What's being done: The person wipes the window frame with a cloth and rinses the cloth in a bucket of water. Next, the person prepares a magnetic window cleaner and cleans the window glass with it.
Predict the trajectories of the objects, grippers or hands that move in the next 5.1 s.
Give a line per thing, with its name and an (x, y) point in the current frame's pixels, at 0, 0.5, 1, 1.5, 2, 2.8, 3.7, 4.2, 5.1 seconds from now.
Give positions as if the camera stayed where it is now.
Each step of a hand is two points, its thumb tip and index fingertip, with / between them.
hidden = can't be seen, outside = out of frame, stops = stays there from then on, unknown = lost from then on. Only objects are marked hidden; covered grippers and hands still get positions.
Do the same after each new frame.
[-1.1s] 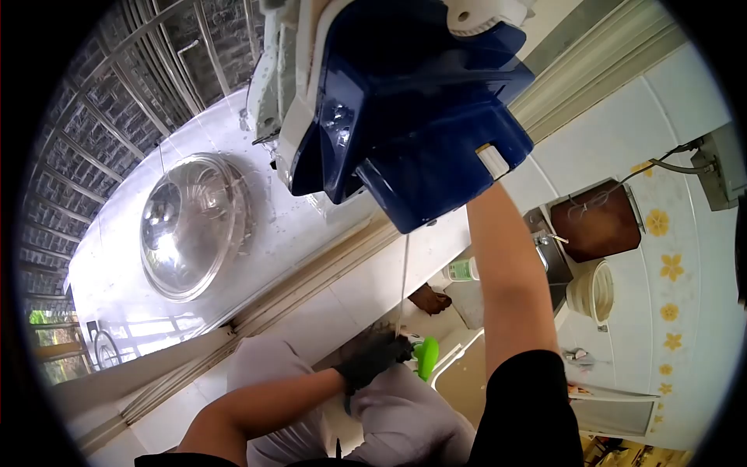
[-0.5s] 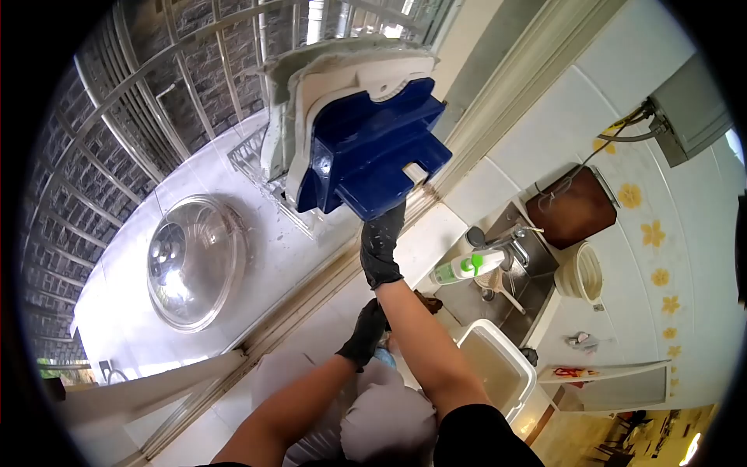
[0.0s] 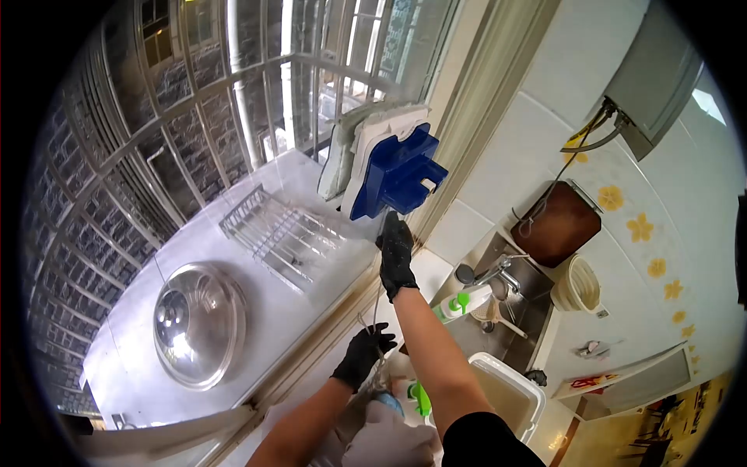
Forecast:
thin white safety cord: (376, 315) (398, 291) (397, 305) (381, 395) stops
left hand: (378, 328)/(387, 324) (393, 315)/(399, 314) (371, 349)/(378, 334) (226, 429)/(212, 425) (239, 441)/(231, 436) unknown
right hand: (392, 217)/(387, 225) (424, 184)/(414, 204) (424, 184)/(418, 197) (426, 183)/(425, 180) (428, 185)/(424, 180) (253, 455)/(240, 425) unknown

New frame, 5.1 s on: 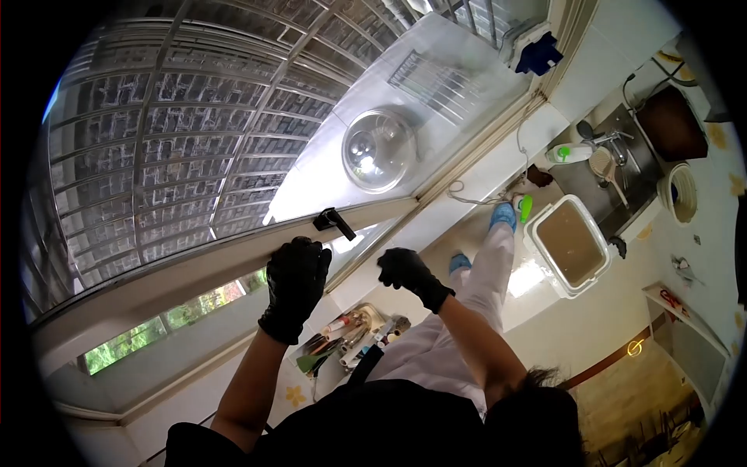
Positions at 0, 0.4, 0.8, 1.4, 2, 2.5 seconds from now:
blue and white magnetic window cleaner: (535, 53) (535, 53) (535, 53) (535, 53) (540, 51) outside
thin white safety cord: (496, 196) (496, 196) (496, 196) (496, 165) (499, 167) (489, 195)
left hand: (328, 255)/(321, 252) (397, 281)/(395, 267) (484, 179)/(487, 176) (497, 187)/(492, 166) (448, 291)/(452, 291) (425, 257)/(433, 254)
right hand: (386, 255)/(382, 261) (511, 186)/(506, 183) (546, 114)/(548, 112) (502, 156)/(499, 158) (556, 42)/(546, 40) unknown

